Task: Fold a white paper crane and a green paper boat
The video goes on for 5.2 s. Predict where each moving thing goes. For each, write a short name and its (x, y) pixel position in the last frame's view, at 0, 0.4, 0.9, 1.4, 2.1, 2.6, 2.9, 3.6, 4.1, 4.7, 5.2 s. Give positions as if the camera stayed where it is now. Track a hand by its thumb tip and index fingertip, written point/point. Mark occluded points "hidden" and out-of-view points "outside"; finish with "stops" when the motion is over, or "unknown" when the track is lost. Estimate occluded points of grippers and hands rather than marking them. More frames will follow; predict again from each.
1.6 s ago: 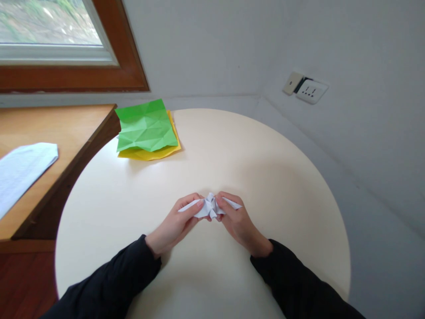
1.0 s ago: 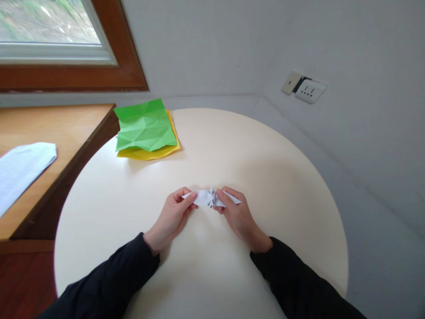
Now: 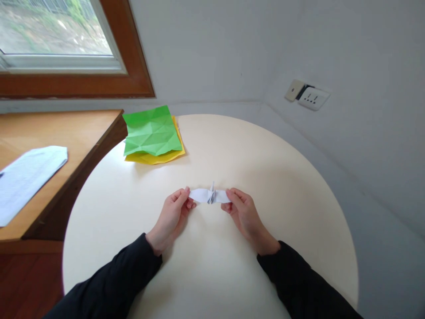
white paper crane: (211, 196) (208, 196) (231, 173) (263, 150) stops
left hand: (192, 187)/(188, 202) (189, 184)/(186, 200) (185, 182)/(182, 197) (183, 187)/(180, 197) (182, 190)/(177, 196) (180, 191)/(176, 196) (180, 191)/(176, 197) (178, 182)/(178, 194) (164, 175)/(165, 169) (150, 162)/(157, 151) (157, 156)/(159, 152)
right hand: (225, 190)/(231, 204) (224, 191)/(227, 206) (244, 172)/(245, 187) (275, 153)/(270, 156) (275, 148)/(272, 150) (277, 146)/(272, 151) (290, 144)/(295, 143) (237, 157)/(238, 150) (222, 163)/(222, 151) unknown

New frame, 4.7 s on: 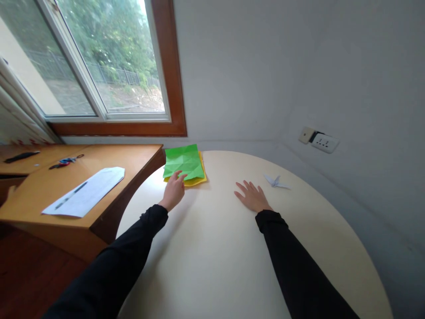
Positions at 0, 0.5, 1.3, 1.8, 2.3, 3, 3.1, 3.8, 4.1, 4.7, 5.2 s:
green paper sheet: (184, 162) (184, 161) (185, 155) (201, 151) (231, 220) (229, 226) (223, 234) (223, 241) stops
left hand: (182, 184)/(188, 176) (186, 181)/(187, 178) (175, 162)/(178, 165) (180, 144)/(183, 144) (189, 226)/(207, 223) (192, 222)/(204, 223) (203, 219)/(216, 221) (233, 242)/(231, 220) (237, 245)/(235, 221) (238, 246)/(233, 230) (233, 258)/(235, 233)

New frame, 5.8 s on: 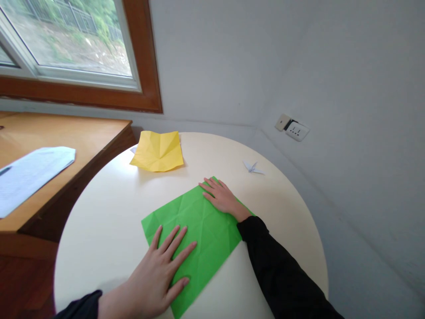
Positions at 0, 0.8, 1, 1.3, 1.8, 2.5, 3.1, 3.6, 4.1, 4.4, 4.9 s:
green paper sheet: (196, 235) (202, 228) (202, 219) (204, 217) (203, 220) (197, 218) stops
left hand: (186, 278)/(198, 245) (177, 275)/(186, 241) (176, 235)/(179, 214) (184, 207)/(183, 192) (185, 206)/(185, 190) (140, 250)/(146, 226) (129, 269)/(135, 240) (125, 271)/(130, 246) (124, 270)/(129, 250) (123, 268)/(129, 251) (121, 276)/(130, 257)
right hand: (203, 193)/(199, 184) (219, 193)/(217, 182) (221, 197)/(221, 186) (228, 212)/(229, 198) unknown

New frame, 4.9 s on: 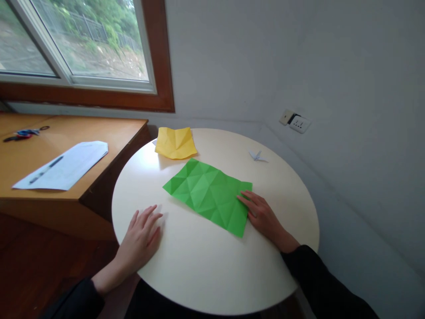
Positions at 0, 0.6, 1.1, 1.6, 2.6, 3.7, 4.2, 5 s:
green paper sheet: (211, 193) (212, 195) (215, 198) (216, 197) (219, 195) (222, 198) (224, 185) (215, 179)
left hand: (158, 227)/(162, 217) (224, 197)/(219, 185) (221, 194)/(221, 182) (204, 179)/(202, 171) (217, 186)/(216, 179) (220, 187)/(225, 188) (213, 173)/(219, 173) (203, 174)/(211, 175)
right hand: (249, 206)/(237, 197) (257, 193)/(243, 186) (225, 182)/(219, 176) (227, 181)/(227, 171) (232, 176)/(233, 163) (235, 173)/(237, 158) (257, 163)/(256, 156) (230, 176)/(223, 171)

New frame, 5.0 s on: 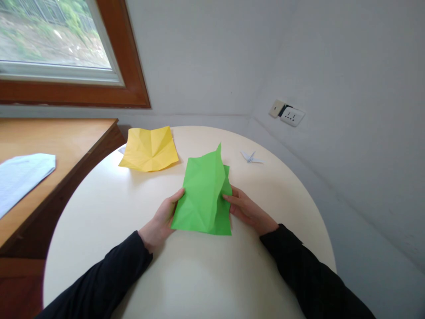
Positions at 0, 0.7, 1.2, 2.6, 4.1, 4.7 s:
green paper sheet: (203, 195) (214, 226) (205, 252) (198, 221) (202, 194) (203, 194)
left hand: (187, 191)/(198, 191) (169, 175)/(176, 192) (189, 225)/(197, 229) (164, 212)/(174, 206) (179, 201)/(181, 192) (201, 205)/(201, 189)
right hand: (222, 196)/(213, 187) (228, 207)/(216, 187) (229, 196)/(223, 182) (231, 227)/(215, 198) (223, 193)/(231, 169) (220, 194)/(213, 179)

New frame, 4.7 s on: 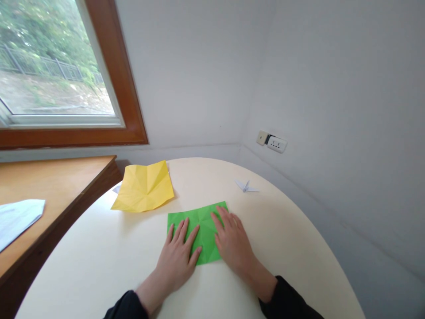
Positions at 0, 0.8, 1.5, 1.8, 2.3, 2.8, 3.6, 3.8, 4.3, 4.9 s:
green paper sheet: (201, 233) (202, 230) (201, 231) (202, 237) (202, 240) (200, 241) (200, 249) (200, 246) (206, 231) (206, 225)
left hand: (200, 247)/(199, 227) (198, 225)/(199, 211) (196, 226)/(191, 211) (189, 234)/(184, 217) (188, 240)/(183, 222) (188, 240)/(183, 222) (177, 309)/(193, 267) (182, 309)/(192, 262) (192, 268)/(196, 247) (183, 254)/(186, 255)
right hand: (219, 232)/(210, 214) (203, 220)/(199, 209) (206, 221)/(204, 208) (210, 230)/(209, 214) (210, 233)/(209, 217) (210, 233)/(209, 217) (213, 234)/(208, 232) (213, 245)/(207, 244) (204, 281)/(194, 254) (211, 254)/(203, 254)

